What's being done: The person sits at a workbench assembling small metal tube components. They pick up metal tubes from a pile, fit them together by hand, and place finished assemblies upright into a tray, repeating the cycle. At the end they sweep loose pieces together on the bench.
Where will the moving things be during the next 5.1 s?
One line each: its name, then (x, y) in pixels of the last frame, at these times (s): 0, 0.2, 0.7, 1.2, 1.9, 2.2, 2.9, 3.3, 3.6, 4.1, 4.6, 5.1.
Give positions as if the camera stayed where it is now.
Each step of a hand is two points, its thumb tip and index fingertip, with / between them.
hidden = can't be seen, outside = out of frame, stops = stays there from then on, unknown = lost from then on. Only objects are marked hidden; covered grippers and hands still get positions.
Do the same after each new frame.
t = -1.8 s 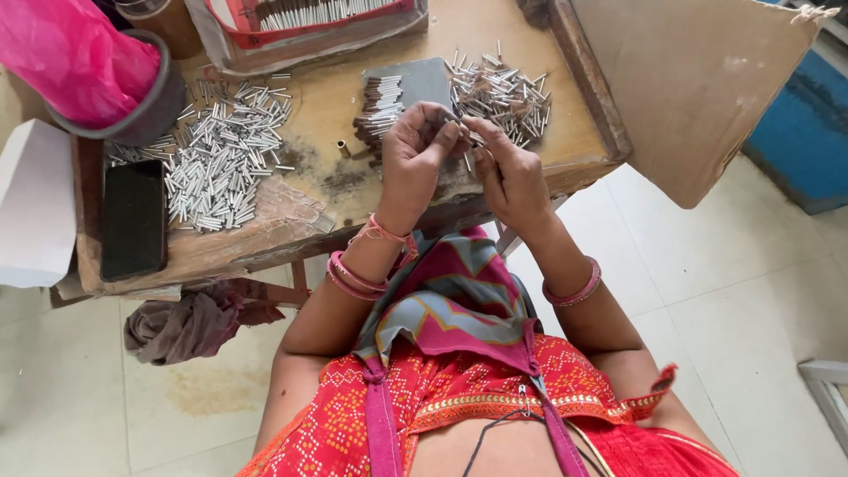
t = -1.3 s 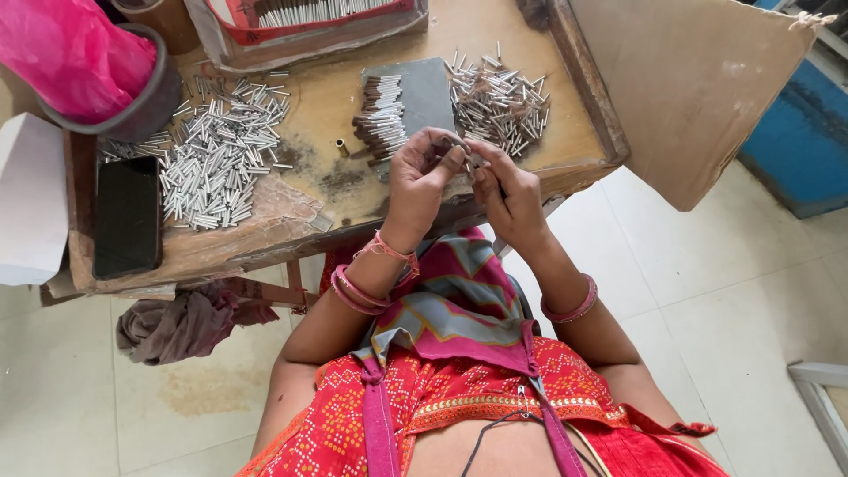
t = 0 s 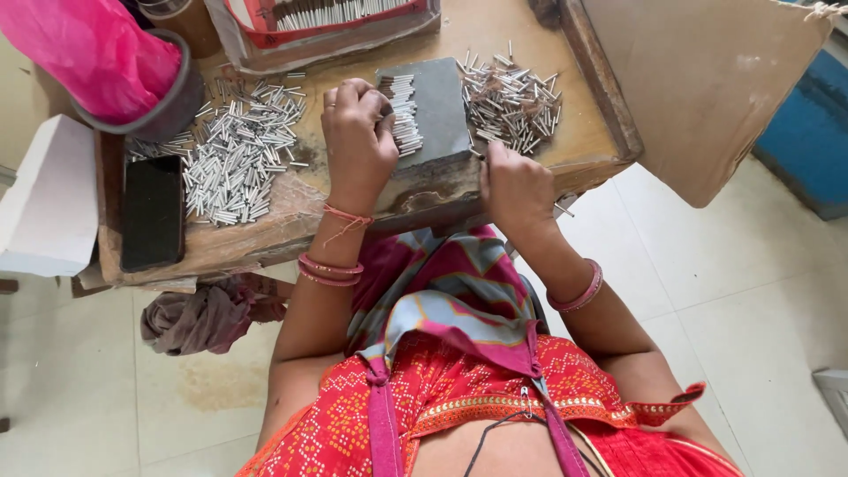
small dark hand tool: (499, 174) (496, 170) hidden hidden (514, 196) (511, 197) (504, 202) (525, 167) (519, 159) (510, 147) (505, 155) (532, 143)
small white tube with wire: hidden (485, 156) (470, 149) (472, 160) (481, 177) (477, 176) (475, 190) (460, 177) (385, 116) hidden hidden hidden
small white tube with wire: hidden hidden hidden hidden hidden hidden hidden hidden hidden (478, 134) (478, 142) (502, 177)
left hand: (391, 116)/(386, 105) (395, 120)/(393, 110) (459, 142)/(459, 143) (469, 162)/(467, 161) (468, 173)/(469, 166) (463, 169)/(463, 168) (465, 177)/(462, 175) (457, 182)/(454, 170) (384, 118)/(382, 111) (470, 134)/(465, 123) (470, 151)/(469, 140) (493, 178)/(492, 173)
right hand: (483, 163)/(495, 161) (488, 163)/(499, 160) (484, 166)/(473, 146) (482, 176)/(474, 137) (487, 184)/(493, 182) (484, 184)/(489, 184) (480, 194)/(485, 187) (506, 155)/(502, 161) (484, 149)/(490, 146) (477, 137)/(488, 136) (483, 142)/(489, 144) (537, 139)/(521, 132)

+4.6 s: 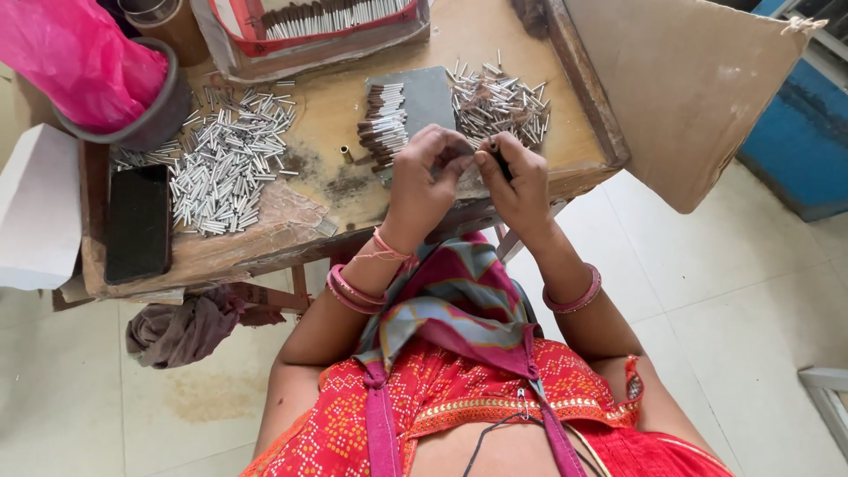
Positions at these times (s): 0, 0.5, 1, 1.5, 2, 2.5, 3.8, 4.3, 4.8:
small dark hand tool: (501, 163) (528, 152) (493, 192) (504, 200) (509, 201) (509, 203) (537, 132) (494, 170) (492, 188)
small white tube with wire: (474, 150) (498, 184) (467, 161) (468, 179) (475, 183) (480, 191) hidden hidden hidden
small white tube with wire: hidden hidden hidden hidden hidden hidden (486, 137) (464, 139) (468, 161)
left hand: (467, 158)/(466, 148) (489, 185)/(488, 181) (453, 157)/(453, 151) (460, 176)/(462, 169) (465, 175)/(464, 171) (475, 193)/(473, 183) (473, 150)/(486, 135) (445, 124)/(444, 127) (459, 152)/(455, 149)
right hand: (479, 150)/(486, 152) (532, 148)/(517, 141) (479, 173)/(472, 145) (480, 189)/(475, 178) (481, 191)/(488, 192) (485, 194)/(491, 197) (520, 122)/(518, 114) (476, 150)/(470, 134) (473, 169)/(464, 138)

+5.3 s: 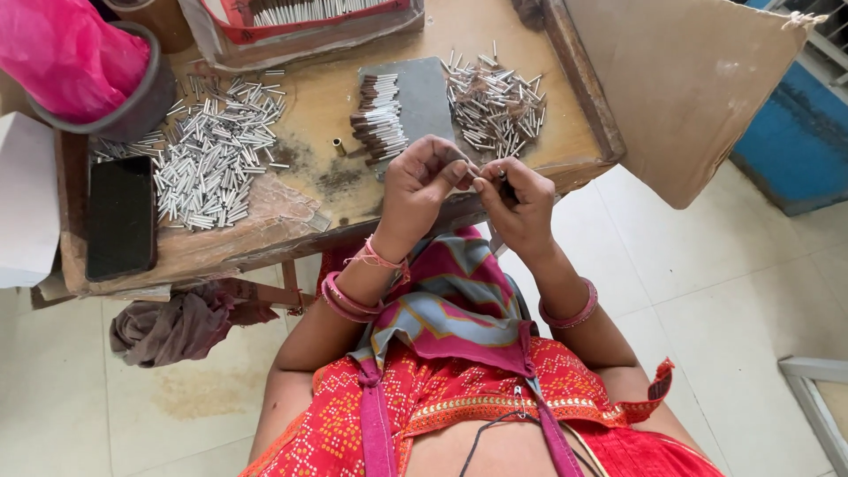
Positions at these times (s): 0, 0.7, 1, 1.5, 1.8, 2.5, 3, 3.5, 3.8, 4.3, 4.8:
small dark hand tool: (507, 189) (502, 204) (514, 163) (503, 151) (508, 162) (507, 175) (506, 185) (500, 193) (501, 166) (492, 156) (483, 160)
small white tube with wire: (473, 172) (475, 190) (438, 156) hidden hidden hidden hidden hidden hidden hidden hidden
small white tube with wire: hidden hidden hidden (483, 145) (473, 147) (469, 156) (473, 168) (473, 178) (429, 142) (377, 113) hidden
small white tube with wire: hidden hidden hidden hidden hidden hidden hidden hidden hidden (474, 142) (458, 132)
left hand: (461, 163)/(461, 160) (470, 188)/(466, 184) (428, 161)/(429, 153) (413, 119)/(412, 98) (463, 130)/(459, 136) (466, 152)/(461, 148) (461, 165)/(462, 157) (468, 177)/(466, 166) (418, 148)/(419, 138) (383, 116)/(383, 104) (448, 129)/(445, 125)
right hand: (478, 179)/(485, 177) (477, 194)/(480, 195) (495, 152)/(499, 147) (481, 147)/(488, 141) (476, 156)/(480, 142) (475, 166)/(469, 130) (476, 179)/(483, 175) (477, 185)/(478, 185) (480, 152)/(485, 144) (481, 146)/(488, 136) (471, 143)/(461, 126)

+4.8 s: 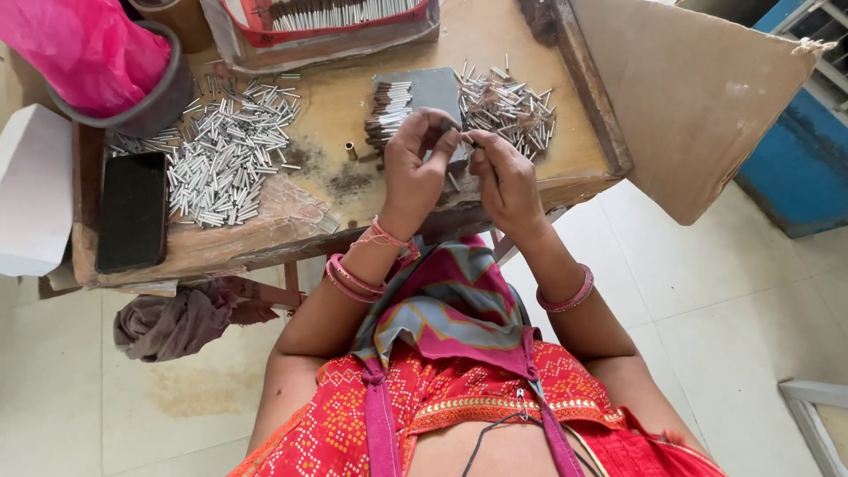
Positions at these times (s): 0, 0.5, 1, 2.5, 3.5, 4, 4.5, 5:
small dark hand tool: (490, 166) (495, 176) (510, 183) (506, 176) (502, 206) (500, 214) (512, 211) (513, 201)
small white tube with wire: (466, 138) (466, 145) (480, 165) hidden hidden hidden hidden hidden
small white tube with wire: hidden hidden hidden (476, 163) (474, 173) (476, 188) (482, 191) (483, 196)
left hand: (457, 135)/(454, 131) (460, 138)/(459, 134) (474, 170)/(473, 163) (474, 169)/(469, 163) (464, 165)/(464, 161) (469, 182)/(468, 177) (473, 187)/(473, 181) (476, 200)/(476, 186)
right hand: (479, 149)/(470, 133) (479, 156)/(475, 122) (485, 173)/(487, 172) (479, 168)/(486, 163) (485, 183)/(477, 163) (482, 197)/(476, 164) (489, 197)/(496, 196) (496, 192)/(491, 198)

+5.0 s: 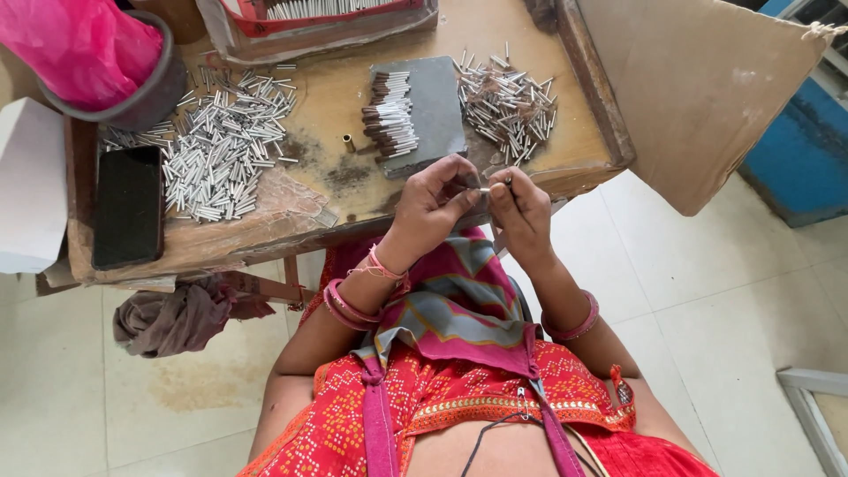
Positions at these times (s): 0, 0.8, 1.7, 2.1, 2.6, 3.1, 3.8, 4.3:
small dark hand tool: (513, 196) (512, 150) (502, 168) (518, 183) (521, 186) (533, 158) (508, 157) (507, 180)
small white tube with wire: hidden (478, 135) (475, 139) (488, 160) (488, 171) (471, 153) hidden hidden
left hand: (475, 194)/(475, 180) (466, 134)/(461, 123) (468, 137)/(468, 133) (479, 161)/(478, 155) (477, 156)/(477, 156) (465, 156)/(466, 149) (478, 175)/(483, 166) (463, 133)/(462, 129)
right hand: (495, 186)/(491, 192) (481, 140)/(489, 135) (481, 151)/(479, 113) (494, 171)/(492, 167) (491, 181)/(499, 178) (514, 146)/(509, 155) (487, 161)/(493, 154) (493, 164)/(479, 131)

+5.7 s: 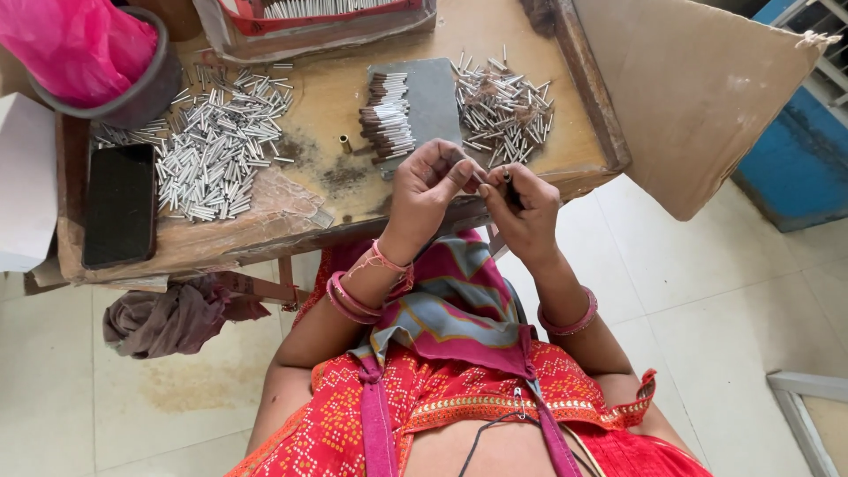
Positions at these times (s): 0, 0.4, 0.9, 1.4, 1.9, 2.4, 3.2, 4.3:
small dark hand tool: (511, 192) (509, 204) (512, 193) (511, 166) (509, 139) (499, 160) (521, 193) (517, 203)
small white tube with wire: (478, 179) (481, 184) (477, 180) (385, 108) hidden hidden hidden hidden
small white tube with wire: hidden hidden hidden hidden (482, 128) (465, 125) (492, 175) (489, 188)
left hand: (467, 163)/(467, 163) (476, 179)/(469, 177) (479, 184)/(472, 176) (385, 112)/(385, 103) (482, 132)/(477, 125) (454, 115)/(450, 114) (487, 175)/(486, 165) (486, 180)/(480, 175)
right hand: (485, 185)/(492, 187) (483, 195)/(487, 190) (488, 179)/(492, 181) (488, 143)/(496, 140) (485, 136)/(491, 134) (482, 144)/(472, 111) (493, 183)/(498, 180) (497, 192)/(500, 191)

